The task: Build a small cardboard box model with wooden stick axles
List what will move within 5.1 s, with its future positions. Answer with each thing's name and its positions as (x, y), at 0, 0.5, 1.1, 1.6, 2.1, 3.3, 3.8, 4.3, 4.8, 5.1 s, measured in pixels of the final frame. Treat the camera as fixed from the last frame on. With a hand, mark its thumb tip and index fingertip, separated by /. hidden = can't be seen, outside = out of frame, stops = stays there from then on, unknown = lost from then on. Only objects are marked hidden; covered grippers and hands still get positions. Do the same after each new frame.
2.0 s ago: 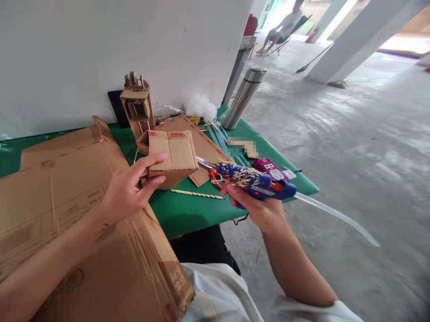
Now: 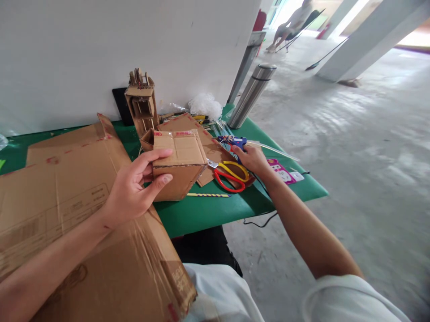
blue hot glue gun: (234, 143) (234, 143) (242, 135) (253, 162) (229, 191) (220, 187) (223, 186) (229, 186) (236, 185) (239, 185)
right hand: (233, 147)/(237, 156) (233, 147)/(237, 157) (240, 143)/(240, 152) (226, 180)/(232, 186) (201, 197)/(206, 202) (202, 195)/(211, 203) (204, 196)/(213, 201) (208, 195)/(218, 205) (213, 194)/(223, 203) (216, 192)/(224, 199)

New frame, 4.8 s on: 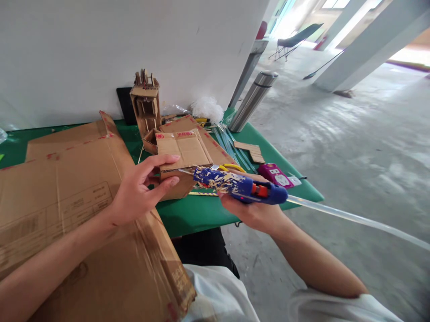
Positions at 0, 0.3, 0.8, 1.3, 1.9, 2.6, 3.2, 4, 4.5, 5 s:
small open cardboard box: (182, 161) (182, 161) (182, 161) (182, 161) (181, 161) (181, 162) (179, 154) (181, 155) (180, 157) (177, 170)
blue hot glue gun: (239, 186) (243, 186) (248, 186) (258, 183) (268, 182) (266, 160) (260, 137) (253, 140) (254, 144) (254, 144)
left hand: (179, 182)/(177, 160) (179, 182)/(177, 159) (179, 181)/(176, 159) (179, 180)/(176, 159) (177, 178)/(177, 159) (175, 178)/(175, 159) (173, 180)/(176, 163) (175, 182)/(180, 166) (175, 182)/(182, 167) (181, 205)/(199, 201)
right hand: (216, 194)/(227, 203) (219, 192)/(228, 200) (221, 193)/(231, 197) (233, 188)/(245, 200) (238, 186)/(240, 190) (244, 169)/(248, 173) (258, 142)/(258, 146) (255, 141)/(258, 146) (227, 154)/(227, 151) (217, 161)/(217, 160)

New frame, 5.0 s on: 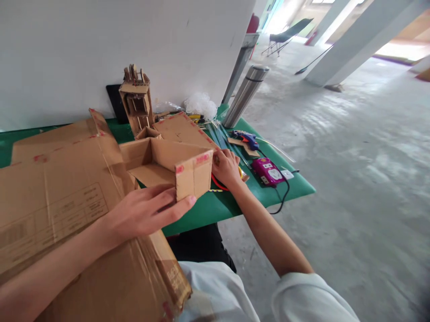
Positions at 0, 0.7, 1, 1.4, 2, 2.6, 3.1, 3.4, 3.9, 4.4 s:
small open cardboard box: (167, 168) (148, 164) stops
left hand: (172, 204)/(190, 199) (166, 191)/(176, 187) stops

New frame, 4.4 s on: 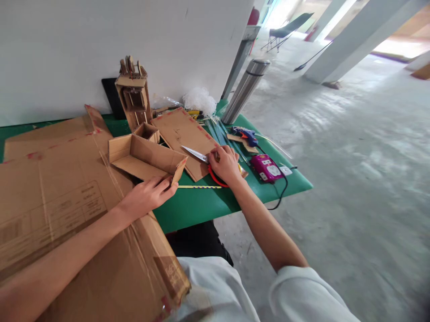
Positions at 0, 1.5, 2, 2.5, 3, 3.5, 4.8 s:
yellow pencil with purple spots: (200, 187) (203, 191) (202, 195) (203, 193) (191, 201) (175, 204) (177, 202)
left hand: (163, 188)/(175, 185) (164, 188)/(175, 186) (162, 190)/(176, 187) (163, 191)/(181, 185) (174, 209)/(180, 198) (170, 207)/(171, 205) (169, 207)/(168, 205)
right hand: (211, 155)/(211, 154) (205, 195)/(197, 194) (199, 198)/(200, 201) (205, 197)/(204, 203) (191, 204)/(196, 208) (178, 206)/(182, 209) (190, 201)/(188, 201)

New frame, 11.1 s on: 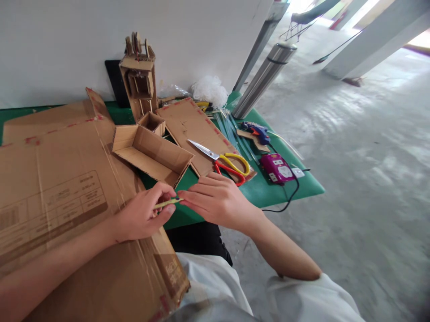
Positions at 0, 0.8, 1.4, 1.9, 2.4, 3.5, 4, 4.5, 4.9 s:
yellow pencil with purple spots: (169, 203) (181, 175) (153, 181) (154, 180) (154, 180) (157, 181) (156, 182) (152, 175) (153, 178)
left hand: (172, 205)/(173, 200) (179, 205)/(175, 214) (160, 190)/(171, 190) (160, 188)/(171, 190) (161, 188)/(170, 191) (163, 189)/(172, 192) (161, 188)/(170, 191) (157, 182)/(166, 187) (157, 184)/(166, 187)
right hand: (184, 201)/(181, 198) (178, 200)/(165, 193) (171, 203)/(166, 208) (172, 203)/(169, 209) (172, 202)/(169, 210) (175, 204)/(170, 210) (171, 199)/(170, 208) (168, 192)/(165, 201) (167, 193)/(165, 202)

